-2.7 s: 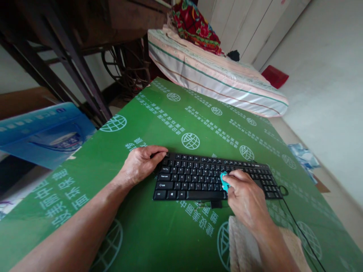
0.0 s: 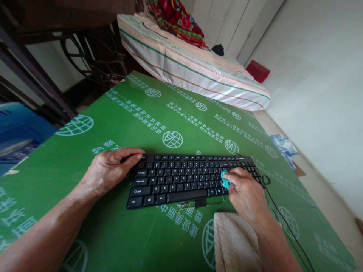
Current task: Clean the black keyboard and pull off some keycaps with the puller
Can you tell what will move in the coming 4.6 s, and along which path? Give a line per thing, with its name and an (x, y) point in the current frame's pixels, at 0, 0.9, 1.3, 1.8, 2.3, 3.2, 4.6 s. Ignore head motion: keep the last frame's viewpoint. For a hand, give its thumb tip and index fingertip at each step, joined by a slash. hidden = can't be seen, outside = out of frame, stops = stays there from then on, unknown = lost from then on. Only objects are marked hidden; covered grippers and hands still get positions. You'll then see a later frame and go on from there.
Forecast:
teal cleaning brush: (225, 179) (231, 177) (227, 179) (235, 176) (237, 177) (234, 177) (232, 188)
right hand: (233, 183)/(221, 179) (239, 182)/(227, 176) (234, 183)/(222, 180) (245, 181)/(233, 175) (245, 182)/(234, 176) (241, 179)/(230, 171) (236, 181)/(226, 172)

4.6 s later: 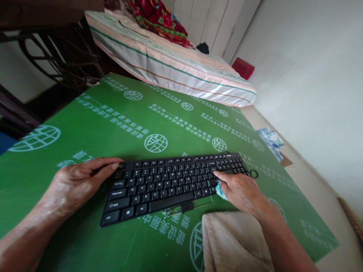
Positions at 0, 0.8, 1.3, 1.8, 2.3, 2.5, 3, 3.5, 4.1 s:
teal cleaning brush: (220, 189) (220, 191) (221, 192) (221, 192) (220, 193) (222, 192) (223, 193) (223, 194) (228, 197)
right hand: (223, 181)/(214, 173) (224, 182)/(215, 173) (225, 183)/(215, 174) (224, 183)/(216, 171) (224, 183)/(215, 172) (225, 183)/(217, 171) (226, 184)/(218, 171) (225, 185)/(217, 171) (231, 186)/(224, 177)

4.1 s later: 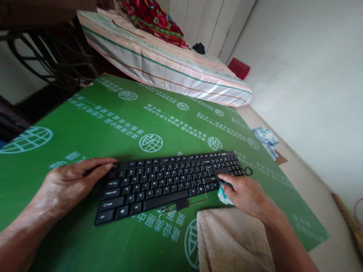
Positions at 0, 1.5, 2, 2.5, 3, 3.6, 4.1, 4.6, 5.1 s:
teal cleaning brush: (223, 194) (234, 176) (228, 177) (217, 184) (214, 186) (215, 193) (215, 197) stops
right hand: (225, 183)/(218, 176) (239, 183)/(230, 173) (234, 185)/(224, 178) (227, 192)/(216, 182) (221, 195)/(210, 188) (221, 196)/(210, 181) (220, 199)/(209, 181) (219, 199)/(209, 180) (221, 199)/(212, 179)

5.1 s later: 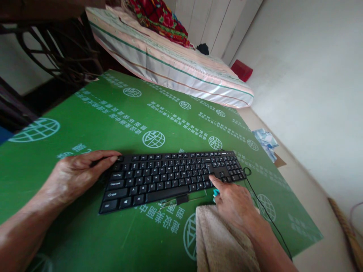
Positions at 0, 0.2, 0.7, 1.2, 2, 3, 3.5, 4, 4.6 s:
teal cleaning brush: (216, 193) (216, 194) (217, 194) (211, 183) (188, 194) (170, 220) (172, 222) (172, 220) (198, 196)
right hand: (219, 196)/(211, 177) (219, 196)/(210, 177) (222, 196)/(213, 177) (218, 185)/(211, 178) (194, 200)/(184, 191) (177, 221)/(164, 197) (178, 224)/(163, 199) (178, 223)/(165, 198) (202, 196)/(194, 187)

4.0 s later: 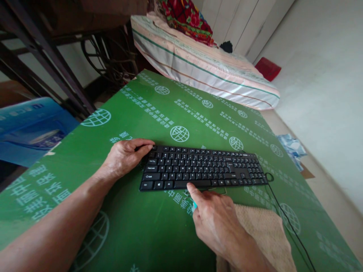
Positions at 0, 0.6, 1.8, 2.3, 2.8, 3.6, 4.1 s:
teal cleaning brush: (195, 206) (220, 188) (165, 202) (157, 203) (157, 203) (157, 197) (157, 208)
right hand: (200, 209)/(188, 186) (225, 189)/(216, 180) (173, 201)/(161, 182) (160, 207)/(155, 180) (161, 203)/(153, 174) (160, 196)/(154, 167) (161, 205)/(151, 174)

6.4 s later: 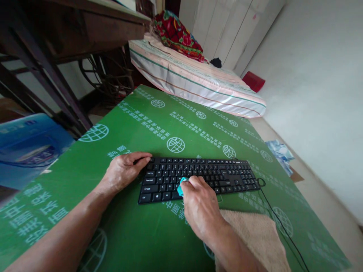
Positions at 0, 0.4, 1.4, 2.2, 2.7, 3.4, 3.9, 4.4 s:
teal cleaning brush: (182, 187) (182, 190) (174, 185) (150, 159) (205, 181) (228, 188) stops
right hand: (188, 192)/(181, 195) (191, 195)/(183, 197) (182, 190)/(174, 192) (154, 167)/(151, 168) (213, 185)/(205, 187) (233, 185)/(223, 174) stops

